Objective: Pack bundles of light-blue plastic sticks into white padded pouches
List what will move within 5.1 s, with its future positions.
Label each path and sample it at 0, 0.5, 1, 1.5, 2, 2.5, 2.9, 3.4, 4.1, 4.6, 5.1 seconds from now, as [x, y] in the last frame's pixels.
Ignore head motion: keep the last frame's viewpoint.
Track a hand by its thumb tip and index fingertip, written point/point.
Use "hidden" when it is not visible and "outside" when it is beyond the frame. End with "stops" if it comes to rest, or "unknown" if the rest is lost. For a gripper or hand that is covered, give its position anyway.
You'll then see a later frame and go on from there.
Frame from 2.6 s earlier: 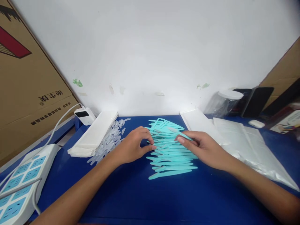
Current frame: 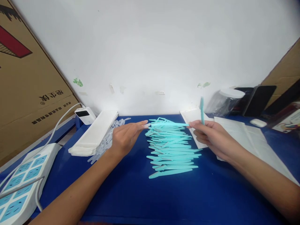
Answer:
bundle of light-blue plastic sticks: [202, 112] [195, 117] [191, 122] [179, 154] [177, 161] [185, 133] [183, 135] [187, 130] [187, 128] [191, 128] [192, 128]
left hand: [144, 127]/[148, 127] [146, 135]/[153, 134] [148, 137]/[155, 138] [154, 142]/[158, 142] [168, 155]/[173, 153] [131, 131]/[126, 132] [126, 146]/[124, 139] [132, 135]/[130, 136] [149, 127]/[147, 125] [153, 132]/[149, 129] [156, 137]/[153, 134]
right hand: [189, 122]/[192, 130] [184, 127]/[190, 136] [183, 132]/[183, 142] [174, 155]/[190, 160] [185, 157]/[177, 158] [183, 140]/[180, 137] [183, 141]/[185, 143] [183, 134]/[189, 137] [181, 140]/[185, 143] [181, 137]/[186, 141] [180, 138]/[186, 141]

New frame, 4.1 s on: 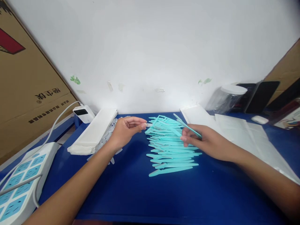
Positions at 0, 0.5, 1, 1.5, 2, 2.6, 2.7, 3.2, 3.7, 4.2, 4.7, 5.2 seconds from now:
bundle of light-blue plastic sticks: [187, 126] [191, 126] [192, 126] [178, 139] [175, 134] [181, 138] [180, 138] [185, 130] [189, 130] stops
left hand: [148, 125]/[146, 123] [152, 130]/[149, 128] [155, 135]/[152, 132] [161, 143]/[158, 139] [151, 132]/[147, 130] [125, 144]/[122, 141] [127, 146]/[123, 143] [148, 130]/[148, 124] [152, 128]/[149, 130] [154, 127]/[153, 133] [153, 127]/[152, 131] [157, 132]/[156, 138]
right hand: [181, 138]/[186, 141] [181, 135]/[187, 139] [180, 136]/[187, 139] [177, 142]/[182, 148] [177, 143]/[182, 146] [180, 149]/[188, 150] [180, 148]/[189, 150] [182, 137]/[188, 141] [181, 139]/[189, 149] [180, 136]/[189, 145] [181, 135]/[191, 143] [178, 139]/[188, 147]

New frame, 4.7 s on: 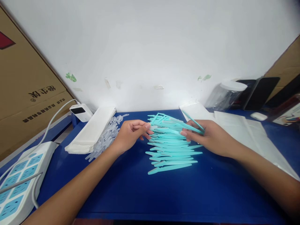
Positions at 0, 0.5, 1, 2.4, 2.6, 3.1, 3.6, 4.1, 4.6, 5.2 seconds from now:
bundle of light-blue plastic sticks: [187, 128] [186, 129] [173, 139] [182, 134] [183, 132] [188, 127] [188, 125] [187, 127] [177, 141] [177, 144]
left hand: [152, 125]/[151, 130] [156, 131]/[155, 136] [163, 138]/[159, 145] [138, 141]/[132, 141] [147, 129]/[143, 131] [150, 126]/[149, 128] [150, 125]/[149, 128] [156, 132]/[155, 133] [163, 139]/[161, 141] [165, 141]/[168, 143]
right hand: [180, 133]/[190, 141] [177, 137]/[187, 145] [174, 147]/[179, 148] [182, 145]/[187, 146] [181, 142]/[187, 144] [182, 138]/[187, 141] [182, 136]/[186, 138] [178, 138]/[183, 141] [175, 147]/[185, 153] [175, 152]/[184, 157]

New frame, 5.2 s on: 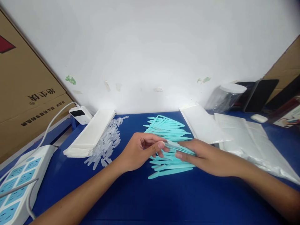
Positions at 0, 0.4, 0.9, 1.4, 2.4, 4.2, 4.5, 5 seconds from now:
bundle of light-blue plastic sticks: [178, 148] [175, 158] [176, 165] [177, 155] [211, 122] [210, 138] [205, 132] hidden
white padded pouch: [201, 124] [201, 124] [201, 124] [201, 124] [180, 119] [160, 174] [157, 168] [145, 151]
left hand: [165, 144]/[168, 147] [162, 151]/[168, 125] [179, 160]/[181, 157] [177, 154]/[174, 141] [166, 152]/[174, 130] [150, 178]/[172, 202] [145, 189]/[170, 190] [136, 181]/[174, 151]
right hand: [175, 157]/[185, 161] [173, 170]/[178, 175] [172, 177]/[175, 184] [176, 155]/[173, 156] [195, 124]/[200, 131] [227, 124]/[215, 135] [219, 103]/[188, 111] [225, 83]/[198, 72]

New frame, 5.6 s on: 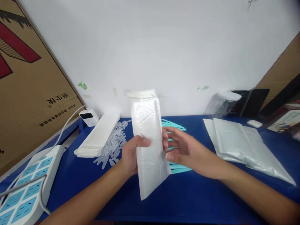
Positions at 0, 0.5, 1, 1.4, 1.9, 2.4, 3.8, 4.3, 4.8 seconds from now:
white padded pouch: [149, 142] [185, 114] [203, 104] [200, 105] stops
small bunch of light-blue plastic sticks: hidden hidden [182, 140] [182, 140] [179, 133] [180, 124] [173, 128] [172, 129] [167, 132]
left hand: [149, 143]/[166, 135] [145, 118]/[150, 116] [137, 117]/[134, 114] [123, 132]/[120, 132] [115, 158]/[119, 146] [118, 168]/[109, 152] [144, 139]/[141, 140] [144, 136]/[145, 135] [143, 129]/[141, 128]
right hand: [166, 157]/[159, 128] [190, 132]/[181, 126] [205, 114]/[200, 115] [192, 130]/[189, 128] [187, 138]/[188, 139] [188, 126]/[191, 127] [182, 130]/[184, 131] [181, 130]/[183, 132] [176, 135]/[178, 138]

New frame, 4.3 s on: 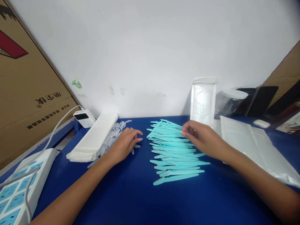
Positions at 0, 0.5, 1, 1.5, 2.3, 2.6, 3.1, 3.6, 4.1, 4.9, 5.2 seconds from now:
small bunch of light-blue plastic sticks: [172, 131] [167, 135] [165, 136] [163, 139] [179, 139] [179, 140] [177, 137] [179, 138] [178, 140] [175, 145] [169, 160]
left hand: [142, 138]/[144, 137] [141, 131]/[140, 129] [145, 135]/[144, 132] [148, 141]/[148, 139] [139, 144]/[139, 143] [139, 148]/[136, 147] [146, 140]/[147, 141] [146, 139]/[147, 139] [146, 138]/[146, 139] [151, 142]/[149, 144] [156, 146]/[154, 150]
right hand: [183, 132]/[185, 134] [177, 138]/[180, 141] [177, 140]/[179, 143] [176, 143]/[179, 146] [181, 150]/[185, 151] [181, 151]/[186, 151] [180, 143]/[183, 145] [179, 142]/[182, 144] [177, 144]/[178, 146] [174, 147]/[175, 149] [175, 158]/[165, 151]

